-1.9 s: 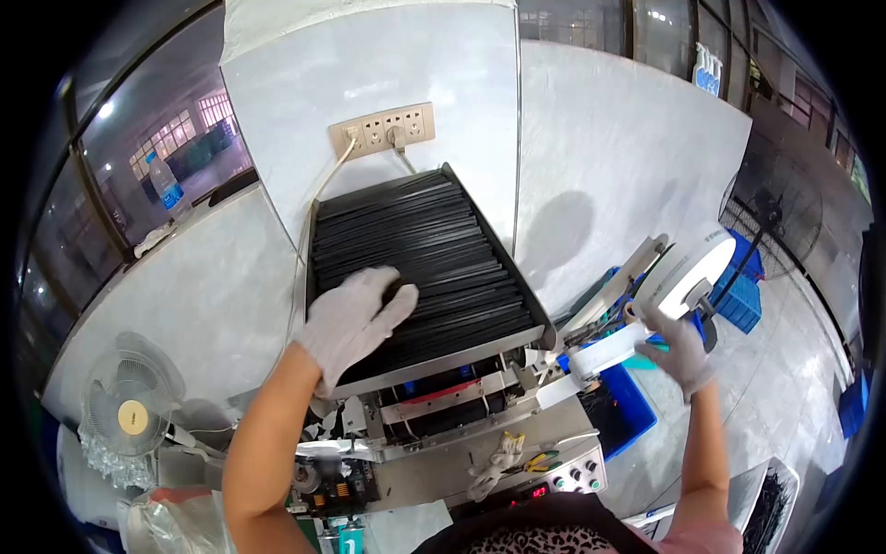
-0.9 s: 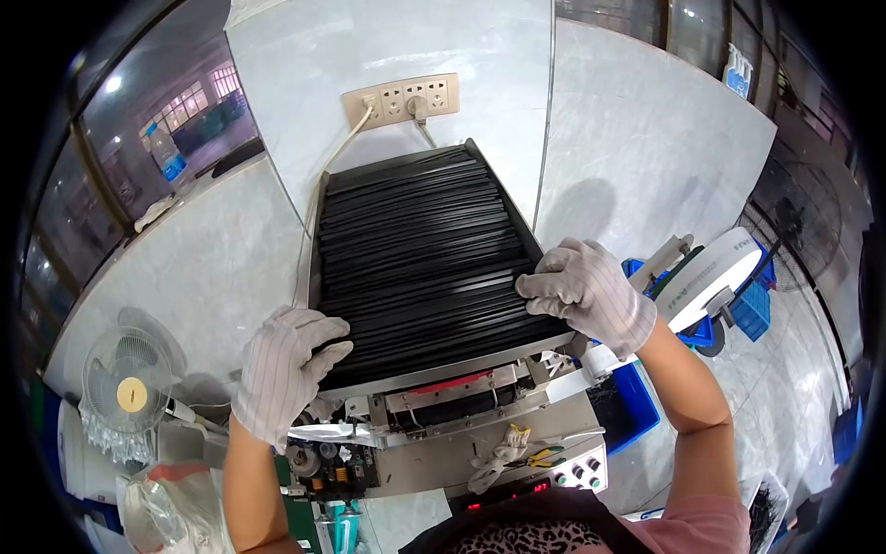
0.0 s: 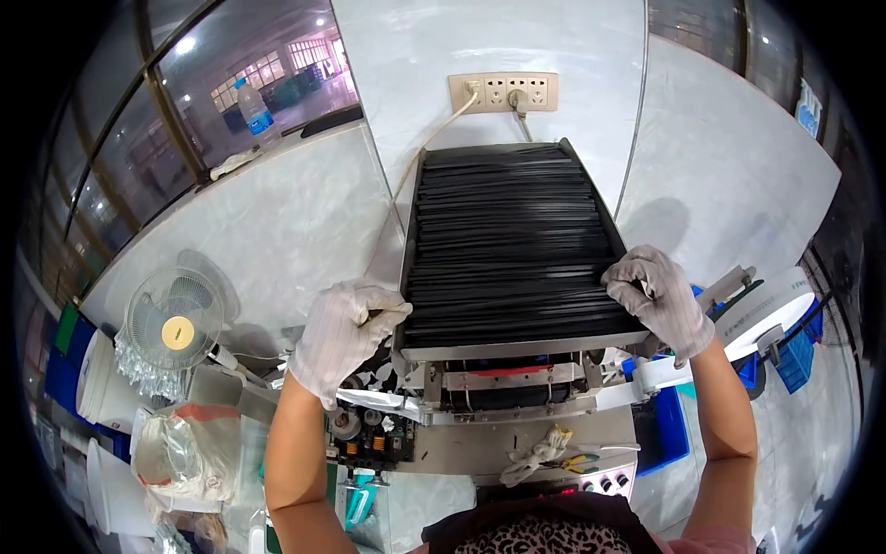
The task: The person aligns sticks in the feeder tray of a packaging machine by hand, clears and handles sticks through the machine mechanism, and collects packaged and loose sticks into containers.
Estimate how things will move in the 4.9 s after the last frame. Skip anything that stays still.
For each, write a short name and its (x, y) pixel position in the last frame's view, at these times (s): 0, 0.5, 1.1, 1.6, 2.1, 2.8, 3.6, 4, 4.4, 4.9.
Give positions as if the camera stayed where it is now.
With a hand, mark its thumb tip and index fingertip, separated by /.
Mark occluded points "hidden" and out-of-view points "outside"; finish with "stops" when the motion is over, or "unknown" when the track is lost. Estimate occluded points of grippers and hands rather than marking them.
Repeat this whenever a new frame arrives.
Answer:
single black stick: (512, 294) (653, 295) (741, 385) hidden hidden hidden hidden hidden hidden hidden
left hand: (399, 314)/(399, 308) (444, 310)/(430, 278) (478, 313)/(483, 292) (534, 304)/(525, 295) (501, 309)/(466, 257) (511, 306)/(486, 260) (527, 307)/(487, 236) (526, 307)/(484, 237) (539, 306)/(496, 236) (529, 307)/(497, 229)
right hand: (614, 288)/(618, 283) (716, 294)/(722, 291) (771, 393)/(779, 380) (691, 331)/(709, 293) (530, 265)/(545, 252) (510, 231)/(535, 234) (523, 181)/(526, 173) (538, 255)/(528, 218) (500, 158)/(515, 178) (532, 206)/(510, 192)

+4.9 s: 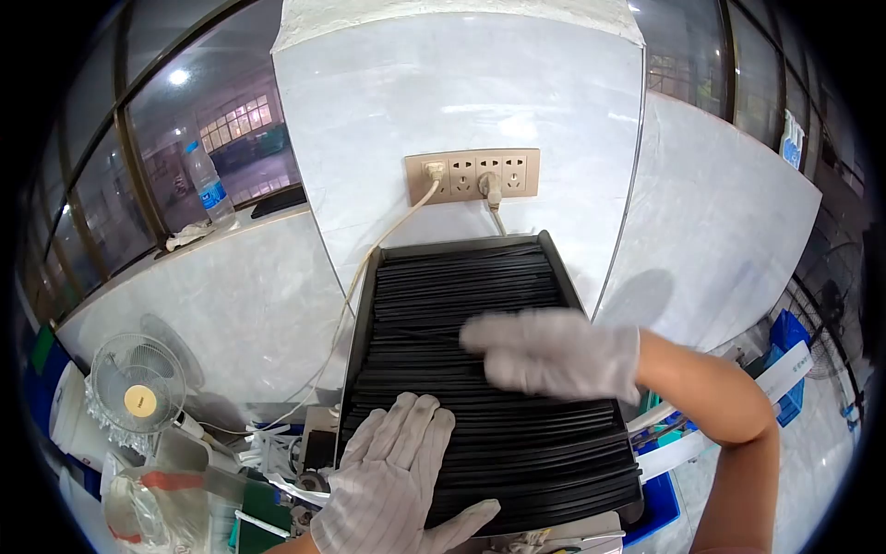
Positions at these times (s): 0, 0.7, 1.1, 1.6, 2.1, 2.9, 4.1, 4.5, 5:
large pile of black sticks: (473, 381) (480, 373) (474, 374) (472, 374) (478, 372) (479, 375) (490, 406) (477, 381) (480, 389)
right hand: (497, 372)/(472, 332) (497, 363)/(493, 325) (487, 322)/(496, 286) (494, 224)/(496, 239) (527, 286)/(522, 275) (535, 283)/(533, 284) (565, 316)/(560, 265) (459, 270)/(473, 260) (486, 427)/(478, 333)

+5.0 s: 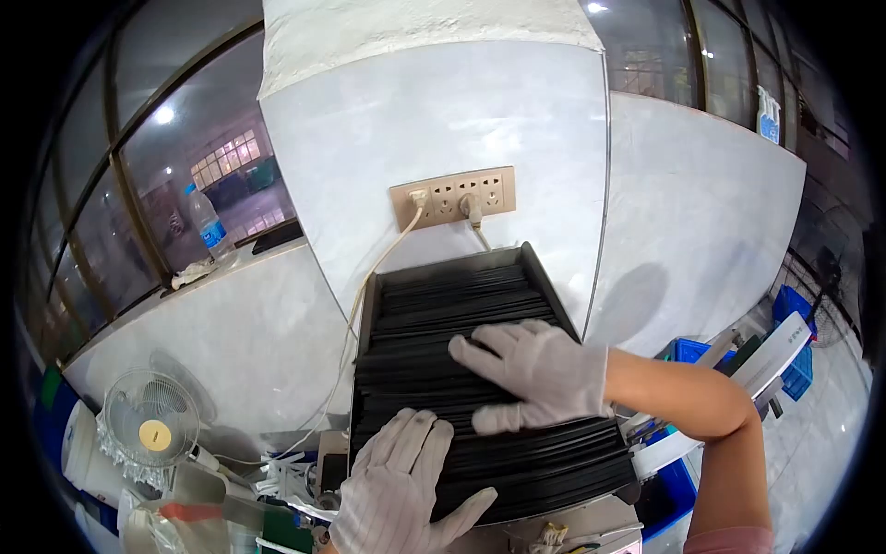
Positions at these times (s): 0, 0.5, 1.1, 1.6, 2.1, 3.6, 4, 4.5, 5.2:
large pile of black sticks: (468, 388) (466, 384) (477, 385) (476, 382) (470, 380) (538, 414) stops
large white paper roll: (773, 355) (773, 355) (773, 355) (773, 355) (773, 355) (773, 355) (751, 391) (746, 389) (713, 475)
left hand: (488, 497)/(452, 428) (472, 487)/(426, 422) (478, 483)/(438, 419) (476, 479)/(425, 411) (465, 440)/(437, 382) outside outside outside outside
right hand: (479, 423)/(466, 341) (491, 411)/(457, 313) (470, 353)/(454, 278) (498, 483)/(486, 393) (481, 483)/(484, 401) (573, 549)/(599, 462) (785, 362)/(793, 333) (775, 332)/(776, 306) (744, 385)/(754, 356)

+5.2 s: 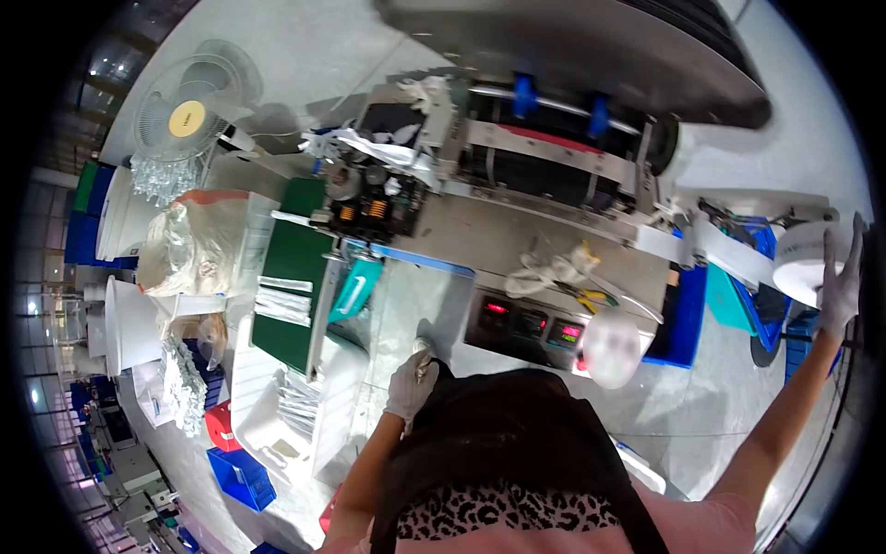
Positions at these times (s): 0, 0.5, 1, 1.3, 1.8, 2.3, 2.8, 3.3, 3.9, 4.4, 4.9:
large white paper roll: (808, 263) (848, 220) stops
white paper wrapper strip: (385, 152) (385, 152) (385, 158) (376, 155) (374, 162) (378, 164) (387, 167) (388, 164) (379, 169) (344, 161) (230, 174)
left hand: (437, 365)/(428, 354) (330, 167)/(330, 160) (350, 146)/(346, 153) (340, 151)/(341, 156) (343, 154)/(339, 161) (339, 157)/(332, 157) (342, 155)/(331, 158) (343, 150)/(330, 154) (344, 161)/(333, 162) (313, 153)/(308, 152) (210, 191)/(209, 196)
right hand: (838, 234)/(856, 215) (435, 350)/(452, 334) (426, 285)/(439, 276) (401, 224)/(405, 231) (427, 170)/(421, 176) (420, 190)/(412, 194) (550, 332)/(576, 349) (573, 340)/(600, 336) (462, 334)/(495, 341) (428, 336)/(457, 346) (441, 326)/(464, 329)

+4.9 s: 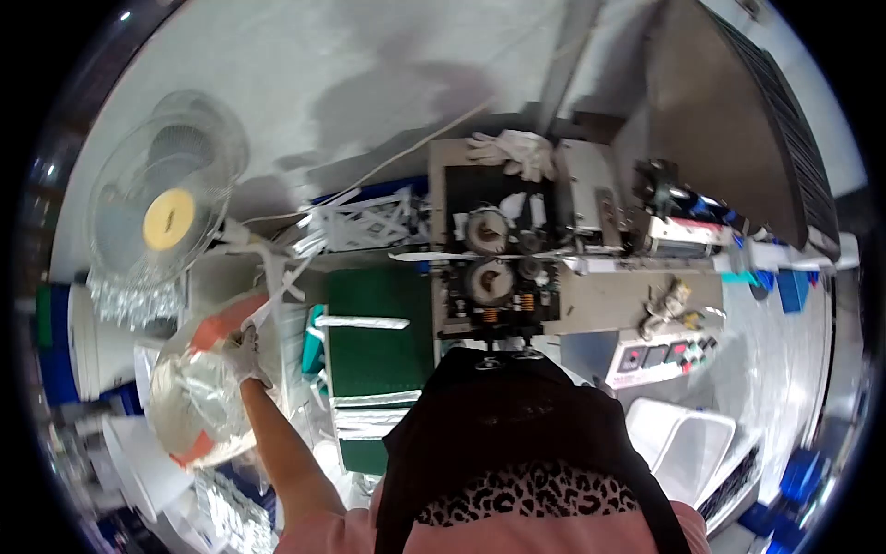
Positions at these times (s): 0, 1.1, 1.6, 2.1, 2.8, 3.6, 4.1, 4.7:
left hand: (252, 324)/(251, 330) (208, 396)/(206, 405) unknown
right hand: (581, 384)/(591, 377) (568, 366)/(580, 355) unknown

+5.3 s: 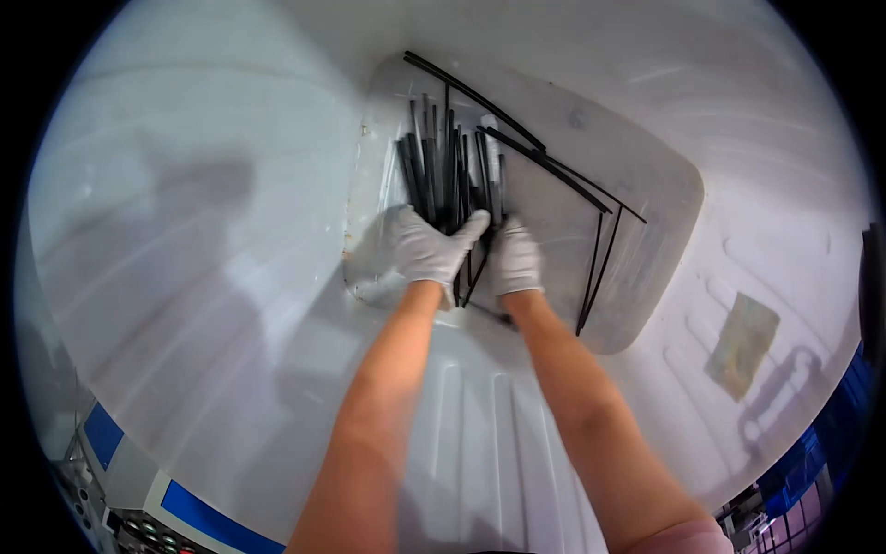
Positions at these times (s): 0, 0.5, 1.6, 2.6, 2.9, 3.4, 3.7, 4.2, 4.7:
thick bundle of black and wrapped sticks: (440, 180) (329, 221) (328, 328) (399, 284) (404, 281) hidden hidden outside hidden
small bunch of black sticks: (547, 163) (459, 136) (454, 374) (578, 239) (579, 235) hidden hidden hidden hidden
left hand: (482, 220)/(418, 208) (429, 218)/(424, 218) (387, 303)/(383, 311) (400, 267)/(398, 263) (402, 277)/(400, 268) unknown
right hand: (500, 226)/(510, 223) (498, 193)/(497, 180) (482, 386)/(465, 363) (586, 254)/(588, 218) (580, 255)/(587, 235) unknown

